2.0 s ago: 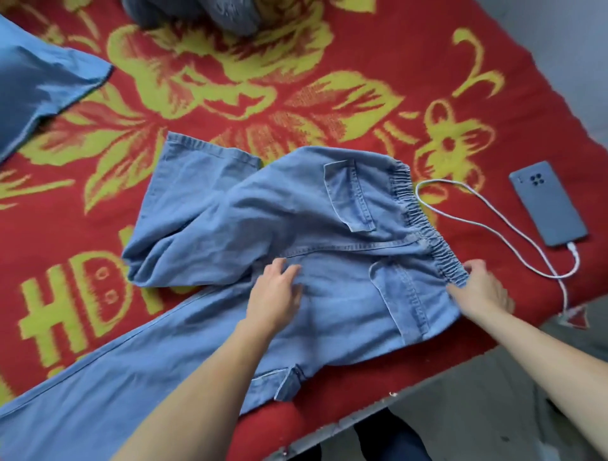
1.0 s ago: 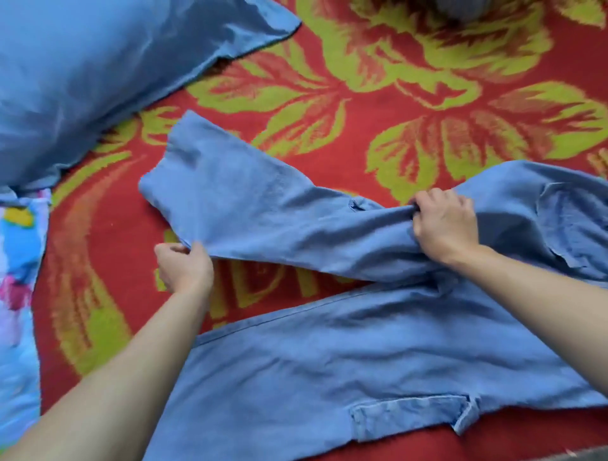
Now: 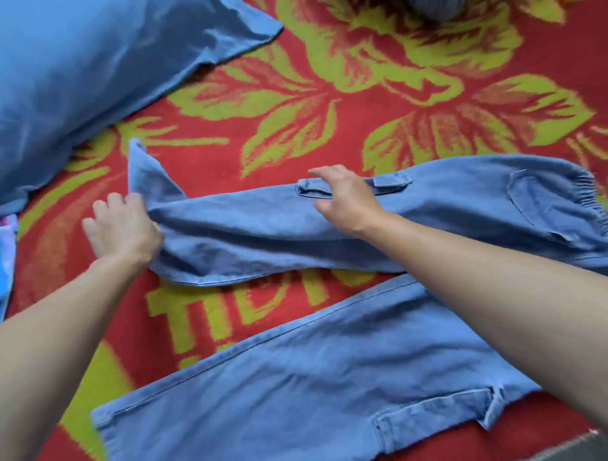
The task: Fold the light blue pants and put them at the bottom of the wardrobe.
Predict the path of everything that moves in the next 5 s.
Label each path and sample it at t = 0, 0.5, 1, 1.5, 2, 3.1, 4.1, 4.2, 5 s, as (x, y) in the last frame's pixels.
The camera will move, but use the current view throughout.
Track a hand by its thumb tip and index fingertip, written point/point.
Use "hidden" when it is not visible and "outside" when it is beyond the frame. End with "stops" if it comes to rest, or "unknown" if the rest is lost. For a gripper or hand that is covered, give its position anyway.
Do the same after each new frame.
light blue denim pants: (380, 295) (413, 281) (514, 309) (419, 357) (383, 375) (349, 398) (563, 367) outside (571, 332)
left hand: (140, 222)/(128, 211) (354, 200)/(345, 156) (405, 292)/(402, 277) (413, 433)/(401, 415) (192, 298)/(185, 288) outside outside outside (557, 320)/(532, 296)
right hand: (318, 198)/(310, 169) (546, 177)/(535, 138) outside outside (311, 271)/(327, 258) outside/(261, 435) outside outside outside

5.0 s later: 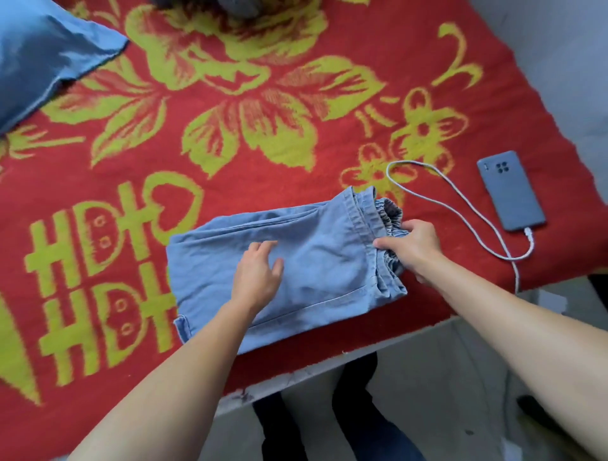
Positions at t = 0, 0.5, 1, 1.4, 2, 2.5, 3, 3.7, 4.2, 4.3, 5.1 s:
light blue denim pants: (290, 268) (32, 341) outside (128, 279) (141, 285) outside hidden hidden outside outside outside
left hand: (279, 259)/(274, 243) (86, 326)/(93, 321) (116, 285)/(116, 274) (207, 278)/(184, 257) (209, 276)/(173, 255) outside outside outside outside outside outside
right hand: (365, 242)/(395, 228) (167, 269)/(164, 243) (201, 261)/(210, 242) (232, 264)/(238, 231) (241, 263)/(248, 229) (99, 408)/(66, 382) outside outside outside outside outside

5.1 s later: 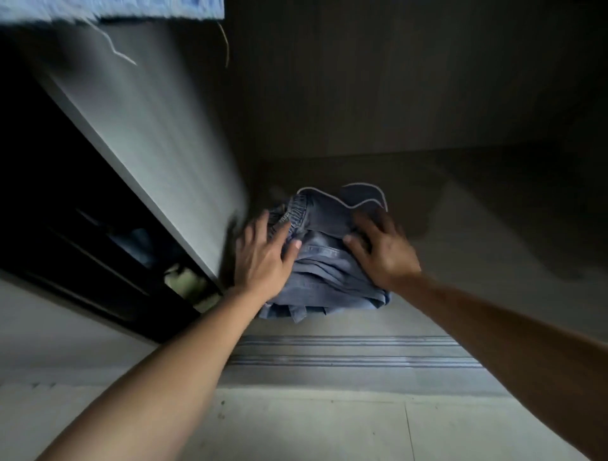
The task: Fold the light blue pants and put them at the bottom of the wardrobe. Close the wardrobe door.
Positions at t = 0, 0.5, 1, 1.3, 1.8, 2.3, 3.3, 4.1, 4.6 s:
light blue denim pants: (325, 252) (317, 237) (309, 182) (309, 182) (309, 182) (309, 182) (309, 182) hidden hidden
left hand: (296, 241)/(285, 222) (296, 263)/(280, 228) (272, 329)/(273, 326) (206, 417)/(214, 414) unknown
right hand: (347, 238)/(355, 217) (324, 273)/(331, 231) (378, 324)/(373, 301) (465, 384)/(453, 353) unknown

